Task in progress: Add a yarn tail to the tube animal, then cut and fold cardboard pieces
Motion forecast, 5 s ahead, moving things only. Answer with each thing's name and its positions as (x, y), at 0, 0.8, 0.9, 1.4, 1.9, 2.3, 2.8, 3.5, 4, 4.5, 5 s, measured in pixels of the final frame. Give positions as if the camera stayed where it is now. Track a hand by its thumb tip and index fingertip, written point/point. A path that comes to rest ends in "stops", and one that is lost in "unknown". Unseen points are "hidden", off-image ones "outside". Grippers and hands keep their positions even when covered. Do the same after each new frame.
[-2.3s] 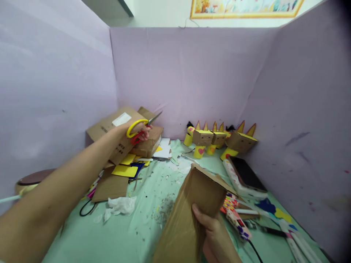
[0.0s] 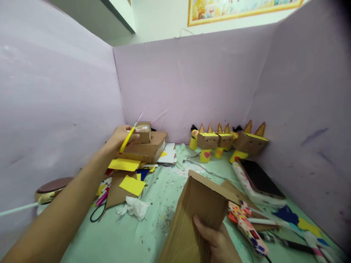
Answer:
cardboard strip marked 23: (193, 219) (189, 233) (190, 239) (174, 254) (192, 256) (172, 204) (182, 193) (180, 190) (185, 194) stops
yellow and red scissors: (131, 134) (139, 132) stops
left hand: (140, 135)/(137, 131) (151, 138)/(149, 134) (165, 171)/(159, 156) (162, 185)/(160, 185) (164, 187)/(163, 185) (140, 175)/(142, 183) (163, 195)/(160, 202) (161, 193)/(157, 214) (162, 196)/(153, 173) (166, 202)/(159, 176) (165, 203)/(157, 176)
right hand: (194, 216)/(190, 208) (191, 220)/(184, 209) (190, 226)/(182, 211) (176, 255)/(168, 236) (191, 219)/(197, 231) (217, 193)/(195, 204) (216, 196)/(214, 183) (212, 198)/(214, 187) (206, 200)/(215, 187) (203, 203)/(215, 193) (204, 204)/(217, 192)

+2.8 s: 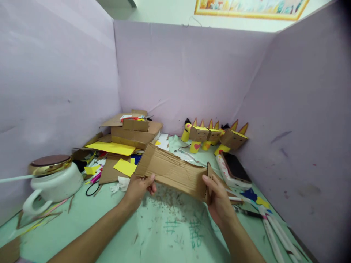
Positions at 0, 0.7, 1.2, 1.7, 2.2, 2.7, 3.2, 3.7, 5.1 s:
cardboard strip marked 23: (174, 173) (173, 171) (177, 175) (178, 176) (178, 176) (178, 176) (178, 170) (165, 172) (187, 177)
left hand: (158, 174)/(155, 180) (156, 173)/(151, 189) (157, 175)/(150, 156) (160, 181)/(155, 159) (159, 181)/(154, 158) (159, 179)/(153, 158) (157, 179)/(138, 154) (163, 179)/(159, 179) (174, 207)/(178, 205)
right hand: (202, 176)/(201, 168) (199, 178)/(201, 171) (194, 179)/(201, 171) (191, 182)/(201, 176) (192, 183)/(203, 175) (192, 183)/(202, 175) (197, 179)/(203, 174) (193, 192)/(196, 170) (191, 173)/(189, 170)

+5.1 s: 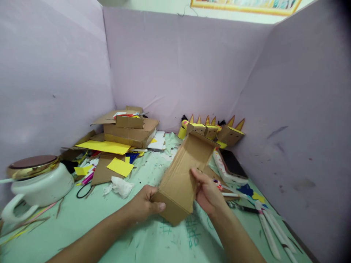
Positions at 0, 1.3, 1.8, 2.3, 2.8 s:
cardboard strip marked 23: (184, 175) (154, 202) (158, 195) (168, 164) (151, 184)
left hand: (170, 208)/(174, 205) (132, 155)/(133, 154) (126, 152)/(127, 148) (132, 156)/(130, 149) (151, 168)/(152, 159)
right hand: (187, 171)/(186, 168) (168, 216)/(164, 221) (182, 216)/(177, 204) (186, 192)/(182, 188) (155, 226)/(152, 220)

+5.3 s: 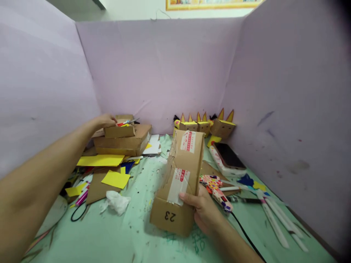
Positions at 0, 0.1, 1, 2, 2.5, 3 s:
cardboard strip marked 23: (181, 179) (181, 178) (184, 174) (178, 180) (176, 182) (174, 185)
yellow and red scissors: (122, 123) (123, 124) hidden (140, 198) (140, 199) (139, 196)
right hand: (180, 193)/(177, 177) (179, 193)/(177, 176) (183, 192)/(182, 175) (177, 197)/(176, 174) (177, 200)/(175, 176) (177, 207)/(171, 185)

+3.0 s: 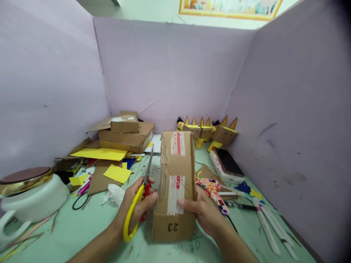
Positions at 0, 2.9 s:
cardboard strip marked 23: (177, 184) (178, 162)
yellow and red scissors: (143, 191) (147, 209)
left hand: (158, 191)/(153, 184) (157, 210)/(162, 215)
right hand: (179, 205)/(173, 185) (201, 181)/(195, 169)

